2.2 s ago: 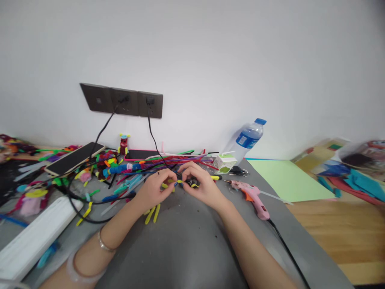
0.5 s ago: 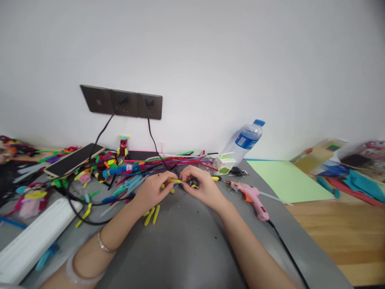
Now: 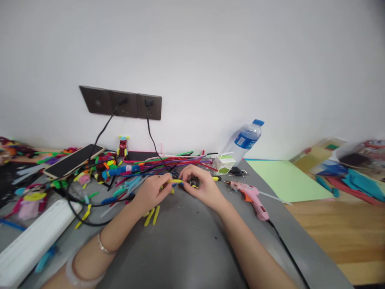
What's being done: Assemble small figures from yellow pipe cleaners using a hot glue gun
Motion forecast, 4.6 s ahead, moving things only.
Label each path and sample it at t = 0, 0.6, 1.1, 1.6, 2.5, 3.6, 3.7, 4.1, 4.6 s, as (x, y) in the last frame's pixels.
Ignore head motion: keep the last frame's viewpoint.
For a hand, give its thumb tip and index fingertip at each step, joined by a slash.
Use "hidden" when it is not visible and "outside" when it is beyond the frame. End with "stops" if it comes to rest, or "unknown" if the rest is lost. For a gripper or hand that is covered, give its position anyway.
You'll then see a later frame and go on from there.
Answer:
left hand: (172, 182)/(170, 190) (171, 183)/(177, 184) (171, 183)/(177, 185) (172, 183)/(176, 185) (172, 183)/(178, 182) stops

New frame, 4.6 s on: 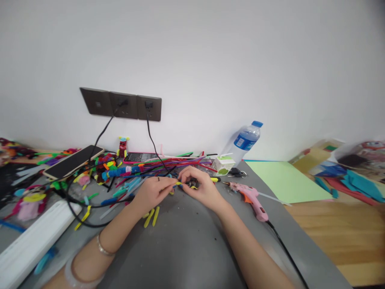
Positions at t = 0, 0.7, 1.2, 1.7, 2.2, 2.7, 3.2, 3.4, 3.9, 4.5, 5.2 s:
short yellow pipe cleaner piece: (177, 184) (177, 183) (177, 183) (177, 184) (177, 184) (177, 184) (177, 180) (172, 172) (170, 178) (167, 204) (167, 204)
left hand: (172, 184)/(179, 183) (172, 184)/(179, 183) (172, 184)/(178, 185) (173, 184)/(178, 185) (173, 184)/(177, 184) (172, 183)/(178, 184) (170, 181)/(178, 179) (165, 173)/(172, 171) (167, 173)/(166, 175) (162, 194)/(156, 194) (159, 190)/(158, 193)
right hand: (183, 184)/(185, 186) (182, 183)/(182, 185) (181, 183)/(181, 184) (181, 183)/(180, 186) (180, 183)/(181, 186) (181, 182)/(181, 185) (183, 179)/(183, 180) (184, 180)/(182, 168) (180, 184)/(175, 187) (183, 182)/(176, 184) (179, 188)/(173, 189)

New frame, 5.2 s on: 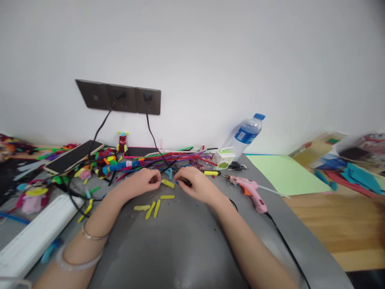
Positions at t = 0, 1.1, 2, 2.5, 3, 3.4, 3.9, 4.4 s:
pink hot glue gun: (249, 189) (249, 189) (249, 189) (249, 191) (289, 197) (306, 155) (201, 159) (192, 166)
thick yellow pipe cleaner piece: (168, 184) (175, 173) (173, 173) (174, 172) (173, 171) (170, 165) (166, 161) (165, 163)
left hand: (159, 184)/(158, 186) (173, 177)/(174, 169) (169, 173)/(172, 170) (171, 173)/(172, 169) (170, 172)/(171, 169) (167, 168)/(166, 165) (164, 165)/(163, 161) (164, 166)/(165, 162)
right hand: (179, 182)/(174, 183) (179, 176)/(178, 173) (258, 173)/(260, 179) (248, 192)/(257, 202) (284, 195)/(281, 204) (280, 159)/(265, 161) (201, 166)/(194, 175) (192, 172)/(189, 183)

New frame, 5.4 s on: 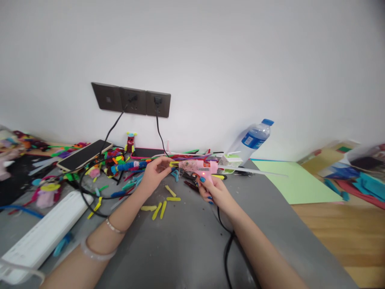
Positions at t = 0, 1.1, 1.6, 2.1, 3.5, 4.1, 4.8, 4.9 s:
right hand: (199, 176)/(200, 187) (201, 176)/(203, 187) (202, 174)/(201, 184) (201, 175)/(207, 187) (204, 173)/(203, 181) (203, 173)/(210, 184) stops

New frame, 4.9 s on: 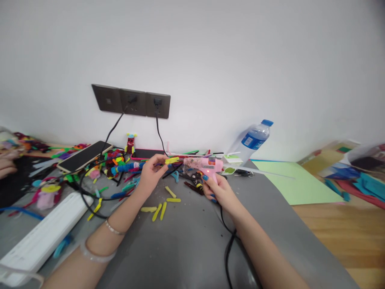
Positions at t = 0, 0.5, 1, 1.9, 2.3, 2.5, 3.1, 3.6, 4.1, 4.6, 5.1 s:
pink hot glue gun: (206, 167) (206, 166) (248, 160) (258, 196) stops
thick yellow pipe cleaner piece: (172, 161) (171, 160) (172, 161) (168, 159) (168, 159) (166, 158) (168, 161) (169, 160) (173, 163) (181, 173) (181, 174)
short yellow pipe cleaner piece: (157, 212) (157, 212) (157, 212) (157, 212) (157, 212) (157, 212) (157, 212) (157, 211) (175, 179) (187, 169) (186, 170)
left hand: (167, 165)/(168, 161) (167, 164)/(167, 160) (170, 164)/(167, 160) (165, 163)/(163, 159) (165, 164)/(163, 159) (164, 162)/(162, 159) (166, 164)/(163, 164) (167, 163)/(164, 162) (171, 166)/(169, 164) (180, 176)/(178, 172) (180, 176)/(178, 173)
right hand: (202, 175)/(208, 186) (203, 174)/(209, 185) (243, 167)/(242, 182) (260, 199)/(268, 206) (206, 195)/(202, 195) (177, 199)/(170, 199) (161, 210)/(158, 212) (158, 214)/(156, 212) (180, 178)/(180, 179) (187, 171)/(188, 172) (186, 171)/(187, 173)

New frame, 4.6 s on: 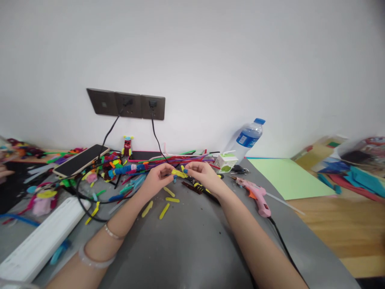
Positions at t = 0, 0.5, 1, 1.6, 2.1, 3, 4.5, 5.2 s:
short yellow pipe cleaner piece: (183, 169) (183, 170) (180, 172) (181, 173) (179, 172) (178, 173) (178, 175) (181, 174)

